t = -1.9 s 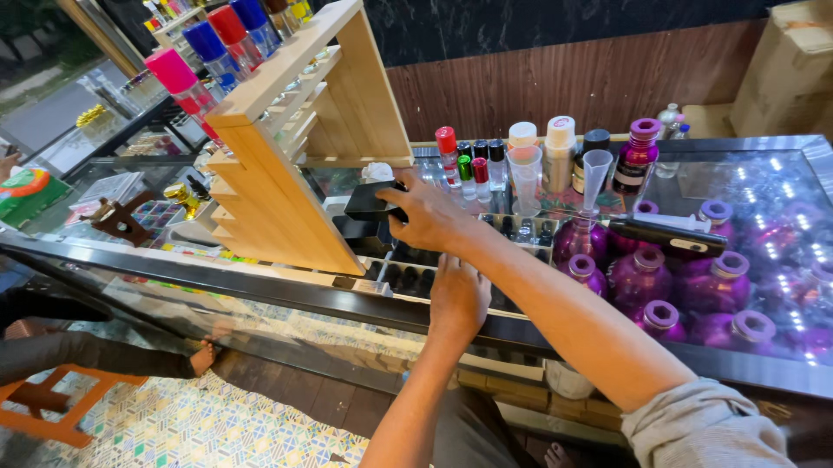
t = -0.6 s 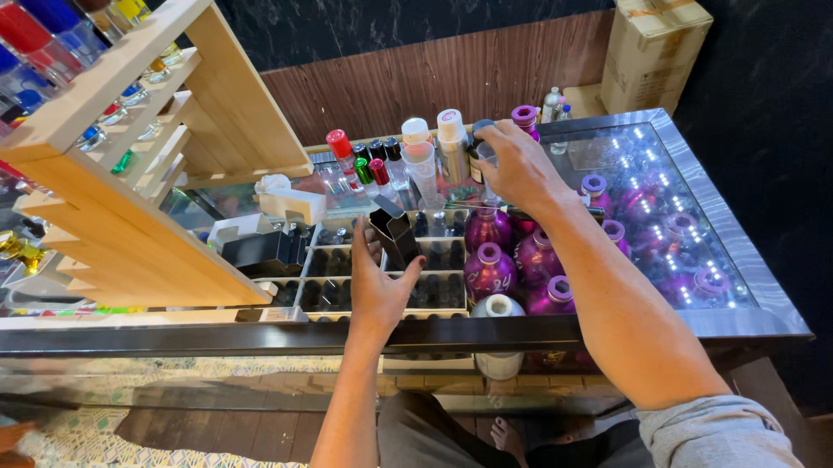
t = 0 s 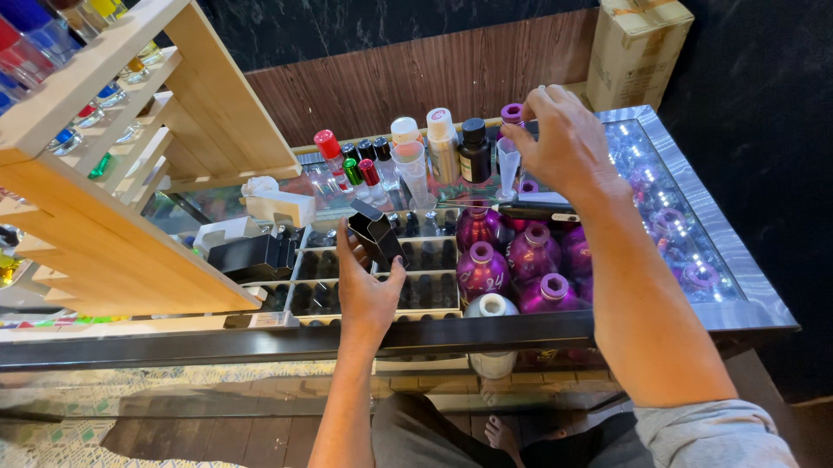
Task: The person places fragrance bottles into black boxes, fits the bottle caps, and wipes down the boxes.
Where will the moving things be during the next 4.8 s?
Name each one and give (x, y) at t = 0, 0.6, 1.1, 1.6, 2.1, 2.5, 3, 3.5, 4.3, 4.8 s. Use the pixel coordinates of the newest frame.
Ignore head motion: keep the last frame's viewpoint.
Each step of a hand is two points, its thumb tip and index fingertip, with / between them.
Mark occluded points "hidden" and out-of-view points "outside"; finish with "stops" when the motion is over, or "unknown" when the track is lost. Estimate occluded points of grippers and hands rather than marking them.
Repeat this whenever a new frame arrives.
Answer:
black perfume box: (376, 237) (374, 237) (376, 237) (375, 240) (373, 237) (375, 239) (378, 242) (378, 236) (355, 237) (355, 245)
large clear measuring cup: (413, 173) (413, 173) (413, 173) (412, 172) (425, 166) (459, 169) (459, 162) (459, 154) stops
black handheld mixer: (539, 211) (535, 210) (569, 207) stops
left hand: (403, 262)/(346, 220) (402, 262)/(341, 223) (401, 263)/(340, 223) (398, 261)/(335, 226) (399, 261)/(335, 224) (403, 259)/(335, 226) (380, 248)/(338, 226) (375, 250)/(350, 231) (385, 250)/(329, 223) (376, 260)/(316, 223)
right hand: (506, 134)/(525, 124) (539, 219)/(539, 198) (549, 183)/(549, 162) (401, 176)/(401, 140) (415, 165)/(418, 161) (453, 159)/(459, 151) (437, 145)/(447, 131) (381, 219)/(364, 197) (391, 160)/(384, 147) (387, 153)/(368, 137)

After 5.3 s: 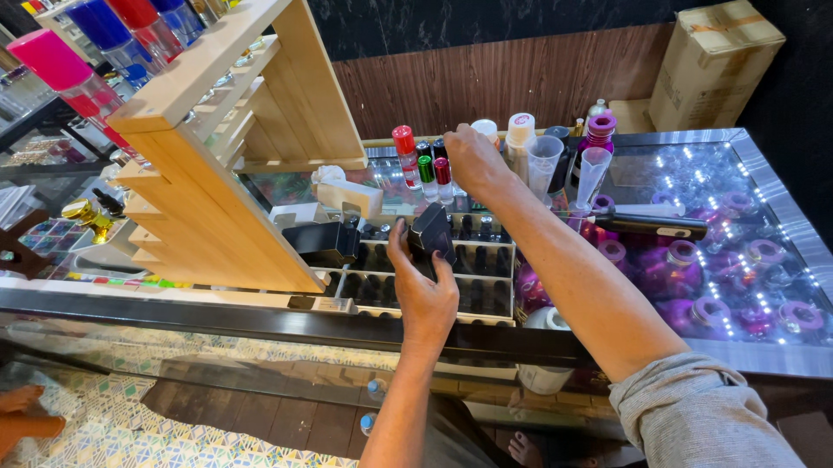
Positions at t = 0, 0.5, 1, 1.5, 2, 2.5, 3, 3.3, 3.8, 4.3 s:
black perfume box: (431, 235) (435, 238) (463, 248) (471, 251) (478, 255) (474, 228) stops
clear perfume bottle with black cap: (464, 190) (465, 202) (502, 233) (511, 233) (511, 233) (511, 233) (512, 227) (516, 227) (529, 162) (483, 179)
left hand: (441, 255)/(401, 218) (436, 256)/(405, 222) (455, 258)/(438, 211) (458, 255)/(454, 217) (459, 259)/(474, 240) (459, 233)/(476, 221) (464, 232)/(479, 223) (461, 233)/(477, 221) stops
right hand: (458, 156)/(450, 153) (464, 174)/(464, 176) (507, 212)/(508, 211) (489, 201)/(478, 196) (486, 223)/(471, 243) (490, 196)/(484, 198) (516, 219)/(498, 200) (517, 221)/(501, 196) (539, 156)/(544, 131) (491, 172)/(490, 151)

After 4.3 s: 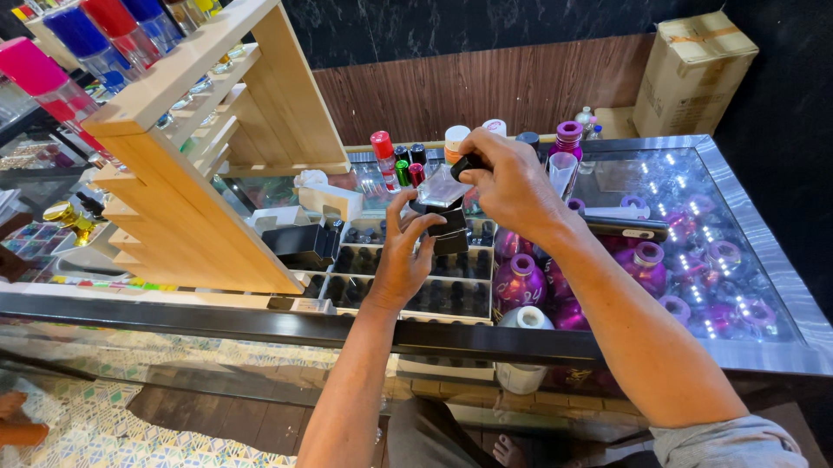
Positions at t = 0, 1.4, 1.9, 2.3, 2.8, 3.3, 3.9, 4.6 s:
left hand: (432, 235)/(444, 220) (436, 233)/(443, 213) (441, 229)/(414, 189) (451, 232)/(440, 201) (439, 221)/(436, 200) (440, 223)/(431, 189) (440, 223)/(439, 194) (441, 237)/(437, 199)
right hand: (460, 175)/(458, 155) (447, 206)/(445, 214) (478, 196)/(473, 184) (461, 198)/(454, 201) (448, 188)/(443, 186) (447, 190)/(445, 194) (446, 197)/(442, 193) (511, 142)/(517, 117)

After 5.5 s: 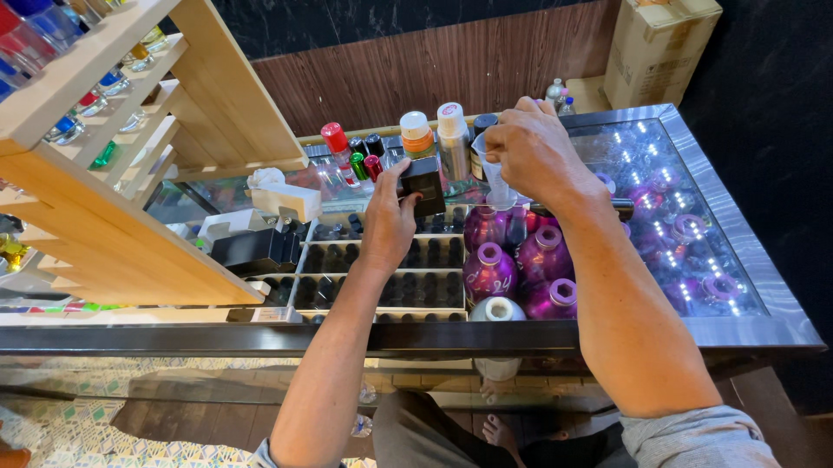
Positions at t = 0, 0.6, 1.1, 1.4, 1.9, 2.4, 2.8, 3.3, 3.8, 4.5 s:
black perfume box: (422, 187) (429, 182) (430, 184) (433, 182) (455, 176) (459, 173) stops
black handheld mixer: (617, 208) (586, 208) (559, 208) (561, 209) (588, 214) (581, 218) (601, 225) stops
clear plastic syringe: (572, 198) (572, 198) (572, 198) (575, 199) (578, 201) (581, 203) (597, 206) stops
left hand: (414, 193)/(406, 158) (423, 193)/(416, 157) (425, 189)/(417, 152) (428, 191)/(418, 153) (448, 184)/(439, 145) (453, 184)/(430, 140) (454, 190)/(432, 146) (454, 219)/(439, 181) (353, 258)/(347, 213) (276, 259)/(276, 237)
right hand: (488, 150)/(489, 158) (502, 160)/(495, 142) (573, 216)/(570, 196) (578, 217)/(567, 203) (594, 223)/(585, 208) (567, 213)/(576, 193) (566, 176)/(581, 166) (565, 139)/(581, 143) (557, 150)/(577, 150) (558, 151)/(573, 154)

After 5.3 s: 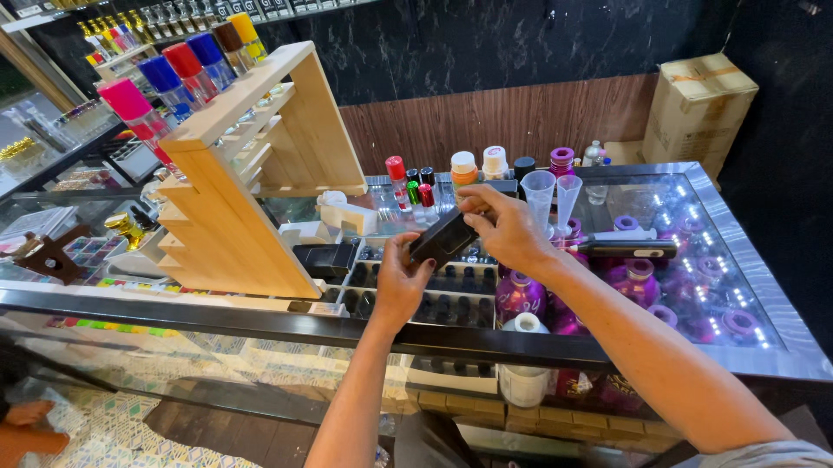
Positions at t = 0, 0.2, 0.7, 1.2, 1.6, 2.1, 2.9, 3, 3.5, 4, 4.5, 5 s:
left hand: (436, 262)/(419, 238) (440, 264)/(423, 226) (441, 271)/(431, 237) (419, 252)/(407, 225) (422, 252)/(419, 229) (399, 248)/(415, 238) (418, 230)/(419, 220) (412, 230)/(419, 221) (406, 227)/(417, 216) (425, 238)/(411, 227) (433, 240)/(422, 219) (427, 238)/(423, 216)
right hand: (466, 215)/(459, 188) (466, 218)/(461, 194) (444, 252)/(439, 222) (467, 241)/(460, 215) (471, 242)/(461, 220) (465, 259)/(455, 241) (457, 269)/(455, 243) (451, 261)/(446, 228) (449, 251)/(426, 225) (447, 244)/(435, 215) (458, 226)/(449, 202) (455, 225)/(443, 223)

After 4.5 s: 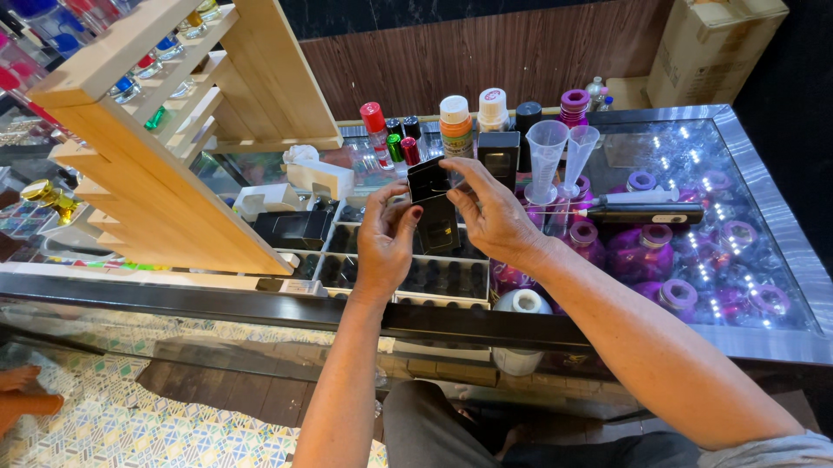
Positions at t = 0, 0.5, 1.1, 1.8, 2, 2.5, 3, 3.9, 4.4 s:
black perfume box: (433, 208) (434, 211) (434, 219) (435, 227) (432, 217) (421, 194) (432, 205) (437, 211) (426, 211)
left hand: (420, 208)/(406, 183) (413, 208)/(407, 181) (417, 208)/(415, 193) (418, 210)/(422, 194) (426, 213)/(421, 194) (409, 207)/(385, 184) (445, 230)/(420, 180) (440, 229)/(432, 187) (422, 211)/(409, 179)
right hand: (450, 191)/(439, 162) (446, 190)/(432, 189) (436, 192)/(425, 176) (433, 202)/(433, 200) (436, 221)/(423, 185) (443, 213)/(440, 159) (442, 207)/(434, 173) (446, 195)/(439, 158) (438, 219)/(436, 188)

